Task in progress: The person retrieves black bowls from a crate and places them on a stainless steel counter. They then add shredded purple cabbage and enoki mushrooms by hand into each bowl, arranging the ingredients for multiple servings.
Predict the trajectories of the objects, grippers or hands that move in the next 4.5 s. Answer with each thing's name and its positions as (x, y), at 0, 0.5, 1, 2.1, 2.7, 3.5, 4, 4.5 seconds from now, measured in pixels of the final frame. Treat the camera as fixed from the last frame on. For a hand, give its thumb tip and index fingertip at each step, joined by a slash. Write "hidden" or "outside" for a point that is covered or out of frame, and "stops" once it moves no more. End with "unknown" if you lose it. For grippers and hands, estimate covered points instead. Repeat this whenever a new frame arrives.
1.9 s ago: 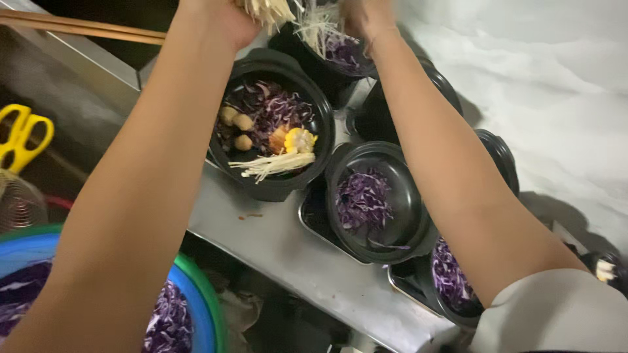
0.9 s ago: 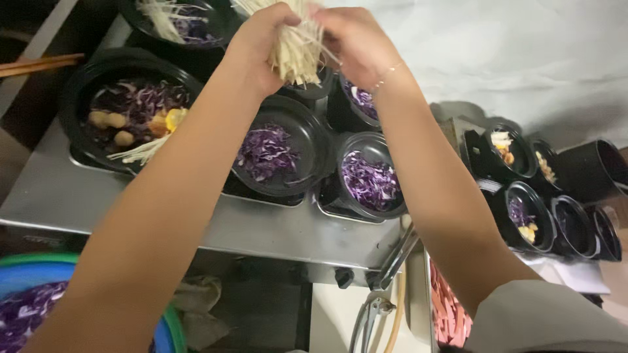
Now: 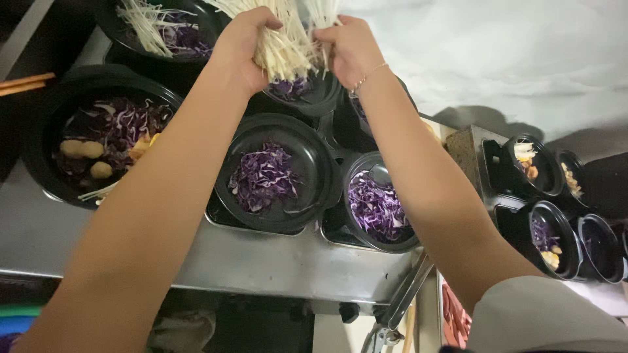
large bunch of enoki mushrooms: (280, 41) (265, 44) (264, 53) (174, 46) (227, 50) (271, 50) (222, 46) (186, 51)
small portion of enoki mushrooms: (322, 18) (318, 17) (311, 24) (272, 58) hidden hidden (261, 66) (261, 66)
left hand: (277, 22)/(289, 21) (268, 24)/(277, 26) (276, 38)/(280, 38) (174, 14)/(184, 10) (218, 23)/(227, 23) (258, 5)/(274, 9) (213, 7)/(220, 9) (159, 4)/(169, 10)
right hand: (316, 28)/(311, 16) (313, 27)/(310, 25) (308, 39)/(315, 39) (285, 55)/(280, 45) (272, 23)/(268, 34) (293, 17)/(293, 25) (284, 65)/(290, 65) (308, 96)/(305, 91)

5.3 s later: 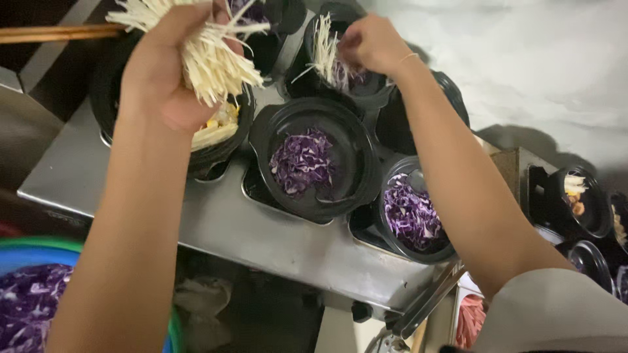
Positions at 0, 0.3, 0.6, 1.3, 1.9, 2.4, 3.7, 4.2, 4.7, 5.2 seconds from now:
large bunch of enoki mushrooms: (204, 49) (253, 49) (320, 74) (289, 113) (299, 122) (295, 130) (243, 131) (311, 154) (356, 187) (367, 190)
small portion of enoki mushrooms: hidden hidden hidden (365, 106) (353, 118) (336, 119) (289, 167) (286, 174) (283, 184) (283, 184)
left hand: (198, 3)/(208, 6) (264, 26)/(278, 25) (332, 68)/(349, 67) (291, 104)/(313, 97) (307, 118)/(321, 110) (307, 122)/(310, 112) (257, 111)/(270, 114) (322, 143)/(331, 141) (362, 181)/(374, 181) (380, 183)/(383, 177)
right hand: (341, 52)/(341, 44) (343, 27)/(328, 40) (347, 96)/(332, 99) (337, 109)/(330, 104) (331, 129)/(329, 114) (318, 134)/(317, 118) (289, 152)/(288, 143) (332, 164)/(330, 165) (382, 191)/(375, 185) (401, 188)/(396, 186)

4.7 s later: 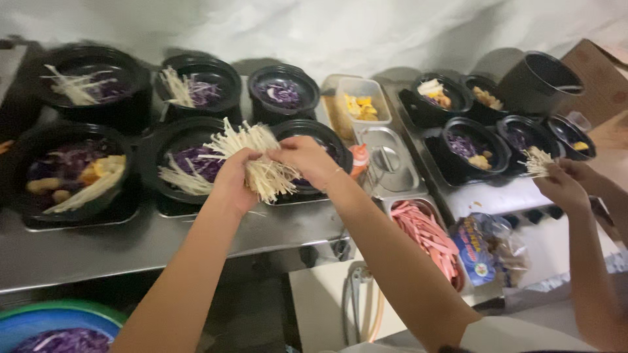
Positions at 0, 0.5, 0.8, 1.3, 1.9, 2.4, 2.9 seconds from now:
large bunch of enoki mushrooms: (257, 162) (272, 161) (250, 165) (232, 163) (273, 155) (263, 162) (252, 160)
small portion of enoki mushrooms: hidden (292, 132) (314, 125) (296, 155) (299, 166) (301, 177) (301, 177)
left hand: (257, 154)/(269, 151) (275, 150)/(280, 147) (253, 149)/(259, 150) (235, 150)/(245, 146) (270, 141)/(281, 139) (263, 148)/(271, 146) (257, 149)/(268, 145)
right hand: (275, 153)/(272, 154) (291, 146)/(293, 148) (311, 127)/(310, 127) (301, 146)/(297, 152) (291, 140)/(290, 142) (301, 146)/(302, 147) (292, 147)/(292, 159)

